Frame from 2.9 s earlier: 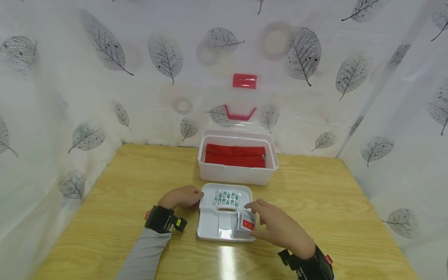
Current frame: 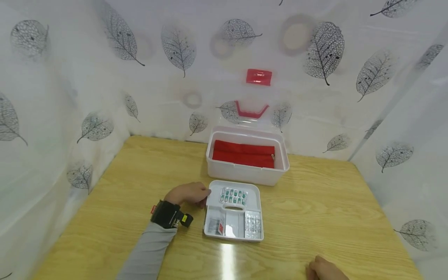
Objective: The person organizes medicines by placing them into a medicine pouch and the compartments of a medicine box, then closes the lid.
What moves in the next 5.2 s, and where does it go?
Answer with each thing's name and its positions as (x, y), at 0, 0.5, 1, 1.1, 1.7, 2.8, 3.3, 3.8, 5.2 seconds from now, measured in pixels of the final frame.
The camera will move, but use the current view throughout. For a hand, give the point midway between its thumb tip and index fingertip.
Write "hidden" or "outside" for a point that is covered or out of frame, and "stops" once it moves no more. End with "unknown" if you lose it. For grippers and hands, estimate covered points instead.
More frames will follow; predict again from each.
blue and white wrapped bandage: hidden hidden (307, 275) (294, 276) (258, 235) (231, 222) stops

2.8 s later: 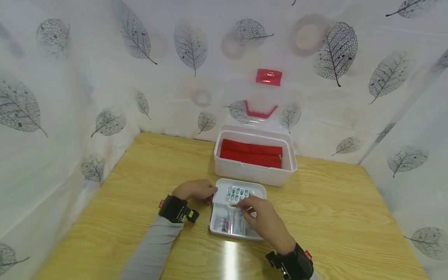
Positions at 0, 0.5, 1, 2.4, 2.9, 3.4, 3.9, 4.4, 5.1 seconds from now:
blue and white wrapped bandage: hidden hidden hidden outside (318, 270) (300, 248) (278, 233) (264, 224) (242, 219)
right hand: (239, 211) (247, 210) (284, 220) outside (313, 255) (294, 234) (278, 223) (262, 214) (242, 209)

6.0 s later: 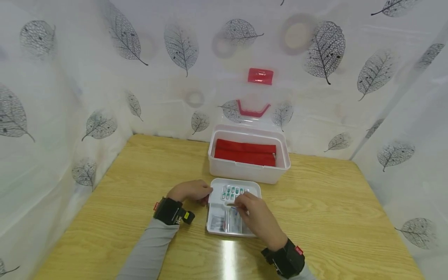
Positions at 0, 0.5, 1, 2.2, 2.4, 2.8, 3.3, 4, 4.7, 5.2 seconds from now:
blue and white wrapped bandage: (235, 219) (233, 219) (274, 138) stops
white compartment tray: (235, 207) (235, 207) (235, 207) (238, 209) (239, 211) (240, 210) (244, 183) (242, 138) (248, 137) (249, 140)
left hand: (209, 197) (208, 197) (209, 197) (231, 206) (231, 207) (229, 207) (227, 185) (233, 140) (239, 140) (241, 145)
right hand: (236, 210) (238, 210) (242, 203) (283, 175) (286, 169) stops

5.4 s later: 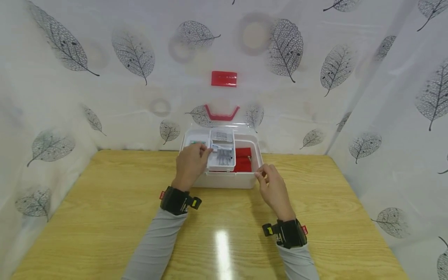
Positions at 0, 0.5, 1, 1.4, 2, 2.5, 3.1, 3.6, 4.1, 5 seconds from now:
white compartment tray: (209, 148) (207, 151) (205, 151) (172, 199) stops
white medicine box with clear lid: (222, 162) (222, 162) (222, 162) (222, 162) (221, 162) (220, 172) (217, 187) (215, 200) (209, 203) (210, 202)
left hand: (210, 152) (207, 154) (201, 149) (182, 140) (181, 141) (181, 153) (176, 170) (171, 182) (163, 175) (170, 162)
right hand: (257, 175) (256, 175) (256, 175) (260, 166) (261, 151) (258, 159) (258, 173) (259, 187) (252, 183) (252, 173)

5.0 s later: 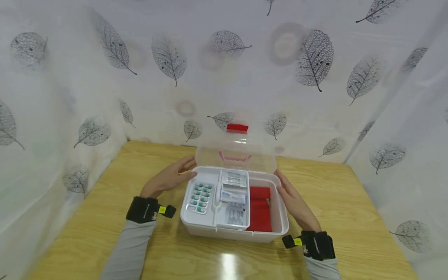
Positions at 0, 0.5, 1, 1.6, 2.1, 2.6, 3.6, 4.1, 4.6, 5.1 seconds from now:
white medicine box with clear lid: (234, 205) (235, 205) (235, 206) (236, 204) (237, 203) (236, 203) (236, 204) (236, 204) (235, 204) (235, 186)
left hand: (196, 164) (194, 155) (196, 158) (198, 190) (221, 204) (223, 205) (225, 213) (225, 221) (229, 217) (230, 193)
right hand: (276, 178) (279, 174) (281, 176) (284, 184) (282, 180) (282, 181) (280, 184) (279, 186) (280, 186) (280, 173)

